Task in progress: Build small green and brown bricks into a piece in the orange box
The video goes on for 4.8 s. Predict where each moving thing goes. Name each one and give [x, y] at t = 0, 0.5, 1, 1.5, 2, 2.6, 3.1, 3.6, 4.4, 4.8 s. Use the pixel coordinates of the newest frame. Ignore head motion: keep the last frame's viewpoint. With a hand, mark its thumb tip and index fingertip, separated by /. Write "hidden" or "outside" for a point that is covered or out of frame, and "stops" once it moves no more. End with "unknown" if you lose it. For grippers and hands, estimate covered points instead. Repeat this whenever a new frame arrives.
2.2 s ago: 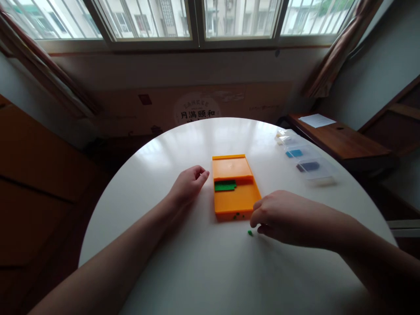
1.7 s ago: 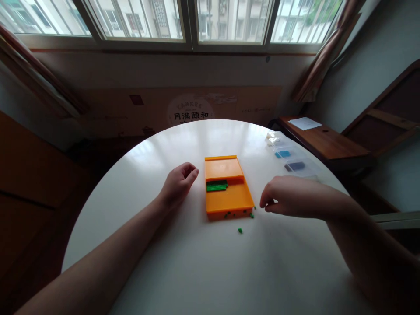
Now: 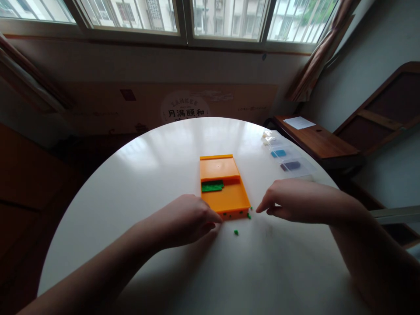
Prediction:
small green brick: [220, 222] [216, 226] [214, 227] hidden hidden hidden hidden [210, 201] stops
small green brick: [248, 215] [250, 215] [256, 216] [257, 220] [255, 221] [256, 221] [247, 209] [229, 193] [223, 188] [223, 189]
left hand: [213, 227]/[219, 236] [209, 223]/[214, 235] [206, 226]/[208, 234] [206, 227]/[207, 236] [207, 226]/[205, 236] [205, 229]/[206, 238] [207, 210]/[204, 218] [208, 201]/[210, 206] [207, 186]/[204, 190] [205, 185]/[201, 189]
right hand: [272, 211]/[258, 215] [268, 216]/[251, 217] [263, 212]/[263, 219] [264, 214]/[263, 220] [264, 217]/[264, 222] [263, 216]/[263, 223] [253, 209]/[254, 217] [231, 192]/[230, 194] [226, 187]/[227, 189] [225, 187]/[226, 189]

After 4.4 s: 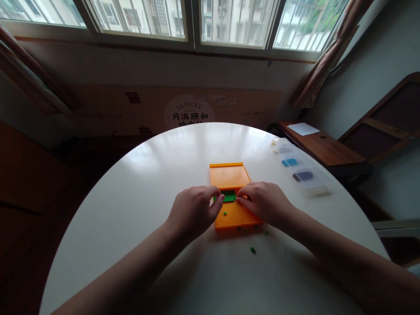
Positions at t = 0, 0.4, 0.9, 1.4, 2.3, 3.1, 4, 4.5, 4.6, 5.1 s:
small green brick: [225, 214] [225, 214] [225, 214] [225, 214] [225, 215] [239, 204] [236, 201] stops
left hand: [221, 197]/[217, 201] [220, 196]/[214, 200] [220, 197]/[215, 201] [219, 197]/[216, 200] [214, 195]/[206, 205] stops
right hand: [240, 198]/[240, 200] [239, 197]/[239, 200] [239, 198]/[239, 200] [240, 198]/[240, 201] [231, 215]/[228, 220] [245, 203]/[245, 205] [242, 201]/[240, 203] stops

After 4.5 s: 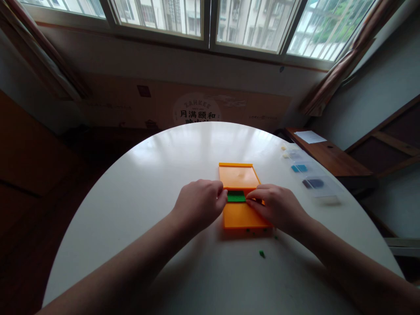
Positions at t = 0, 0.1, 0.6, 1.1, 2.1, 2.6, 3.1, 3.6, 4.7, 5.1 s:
small green brick: [261, 254] [261, 254] [261, 254] [261, 252] [262, 193] [261, 193] [255, 189] [255, 197] [250, 201] [250, 202]
right hand: [250, 200]/[248, 202] [250, 199]/[248, 202] [251, 199]/[249, 201] [271, 252]/[281, 258] [271, 198]/[268, 198] [272, 201]/[266, 198] [266, 195]/[258, 193] [266, 199]/[258, 200] [257, 204]/[252, 205] [259, 204]/[253, 206]

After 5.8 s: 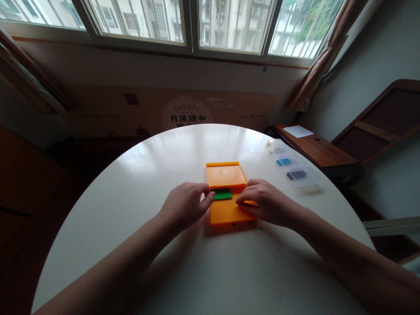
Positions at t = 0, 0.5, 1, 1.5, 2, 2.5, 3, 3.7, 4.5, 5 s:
small green brick: [238, 204] [239, 203] [236, 197] [231, 192] [232, 192] [232, 192] [231, 192] hidden hidden hidden
right hand: [243, 205]/[238, 207] [246, 202]/[238, 203] [243, 194]/[239, 196] [240, 195]/[234, 196] [243, 193]/[233, 193] [239, 192]/[233, 194] [238, 193]/[233, 194] [244, 190]/[237, 192] [269, 209]/[264, 216] [267, 212]/[264, 216]

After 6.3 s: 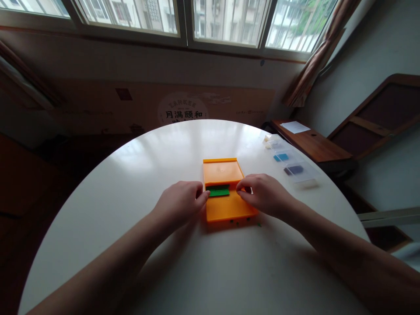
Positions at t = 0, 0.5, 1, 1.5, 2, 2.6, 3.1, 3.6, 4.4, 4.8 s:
small green brick: [238, 191] [232, 187] [235, 189] [230, 188] [230, 188] [229, 188] hidden hidden hidden hidden
small green brick: [232, 221] [232, 221] [232, 221] [232, 221] [232, 221] [232, 221] [232, 221] [232, 223] [234, 236] [232, 234]
right hand: [242, 192]/[238, 195] [238, 187]/[233, 189] [241, 190]/[235, 191] [236, 190]/[231, 190] [235, 189]/[231, 189] [234, 187]/[231, 189] [242, 199]/[235, 200] [243, 225]/[246, 231] [249, 223]/[247, 230] [242, 236]/[248, 244]

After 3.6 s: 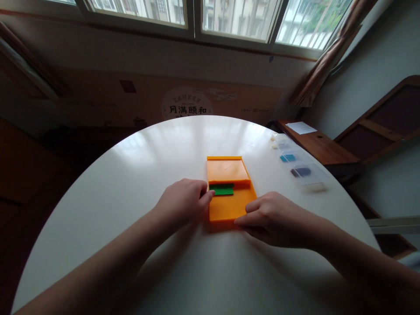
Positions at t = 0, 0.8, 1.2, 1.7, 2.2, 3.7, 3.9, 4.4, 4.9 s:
small green brick: [236, 224] [238, 238] [235, 236] [242, 188] [238, 189] [233, 188] [233, 188] [232, 188] hidden
right hand: [248, 227]/[250, 234] [255, 226]/[252, 233] [246, 239]/[252, 247] [247, 189]/[242, 191] [245, 190]/[240, 190] [239, 191]/[234, 190] [239, 191]/[234, 191] [239, 191]/[234, 191] [273, 229]/[270, 236]

